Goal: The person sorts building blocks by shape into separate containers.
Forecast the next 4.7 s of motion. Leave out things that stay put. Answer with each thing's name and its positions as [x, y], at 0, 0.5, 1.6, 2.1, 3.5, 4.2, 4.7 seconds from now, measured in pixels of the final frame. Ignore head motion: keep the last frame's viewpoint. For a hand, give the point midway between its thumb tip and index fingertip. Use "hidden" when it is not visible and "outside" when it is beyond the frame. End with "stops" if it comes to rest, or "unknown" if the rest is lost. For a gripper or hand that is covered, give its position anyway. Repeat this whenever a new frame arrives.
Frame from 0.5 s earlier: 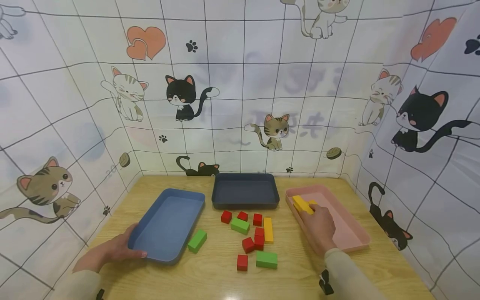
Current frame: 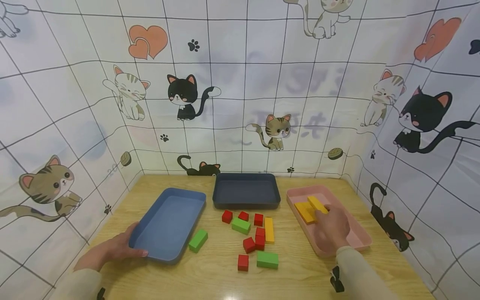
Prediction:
long yellow block: [318, 206] [331, 202] [331, 209] [332, 209] [336, 214] stops
right hand: [325, 209] [339, 207] [343, 207] [337, 208] [304, 205] [290, 210] [282, 223]

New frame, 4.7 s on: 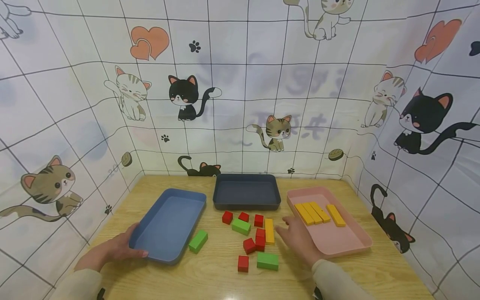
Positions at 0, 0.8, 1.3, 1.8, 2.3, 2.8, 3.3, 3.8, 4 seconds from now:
long yellow block: [269, 231] [269, 231] [272, 229] [273, 226] [275, 225] [275, 223] [279, 217] [292, 215] [300, 214]
right hand: [282, 223] [277, 231] [282, 230] [279, 233] [283, 231] [282, 228] [285, 221] [298, 217] [305, 216]

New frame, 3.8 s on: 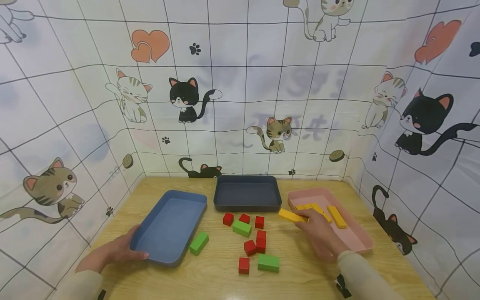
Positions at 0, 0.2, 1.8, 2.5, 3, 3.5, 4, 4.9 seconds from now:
long yellow block: [293, 217] [300, 216] [325, 233] stops
right hand: [298, 219] [305, 218] [332, 236] [321, 223] [307, 216] [288, 212] [273, 221] [273, 234]

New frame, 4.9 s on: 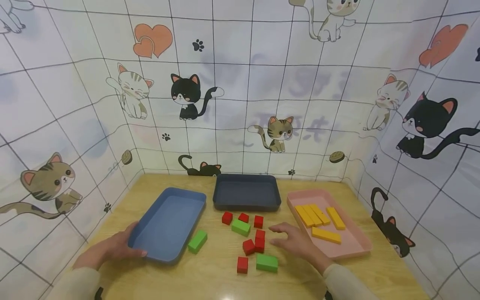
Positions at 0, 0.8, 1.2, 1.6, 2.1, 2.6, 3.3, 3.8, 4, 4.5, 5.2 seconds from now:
green rectangular block: [267, 262] [267, 262] [267, 262] [268, 262] [269, 262] [269, 254] [268, 228] [270, 209] [270, 205] [272, 199] [272, 191]
right hand: [272, 234] [273, 256] [272, 263] [273, 263] [274, 262] [274, 253] [272, 230] [274, 210] [275, 206] [277, 200] [276, 191]

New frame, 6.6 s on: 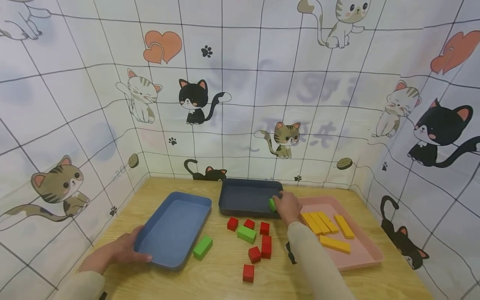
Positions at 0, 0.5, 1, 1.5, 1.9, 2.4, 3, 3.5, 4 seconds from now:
right hand: [280, 195] [282, 193] [282, 194] [277, 196] [272, 201] [266, 209] [257, 223] [254, 230] [252, 232]

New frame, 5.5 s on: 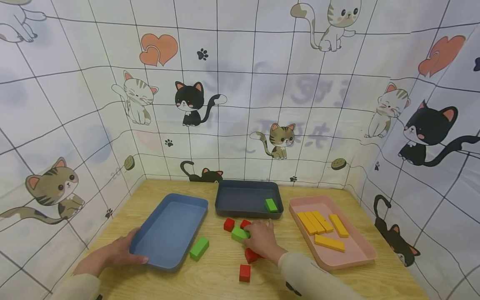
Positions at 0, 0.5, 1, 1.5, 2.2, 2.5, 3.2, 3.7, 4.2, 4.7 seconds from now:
green rectangular block: [241, 235] [241, 235] [239, 234] [241, 220] [257, 201] [264, 196] [263, 199] [257, 206] stops
right hand: [247, 237] [246, 236] [245, 234] [246, 221] [263, 201] [269, 196] [269, 199] [269, 198] [266, 197] [251, 201]

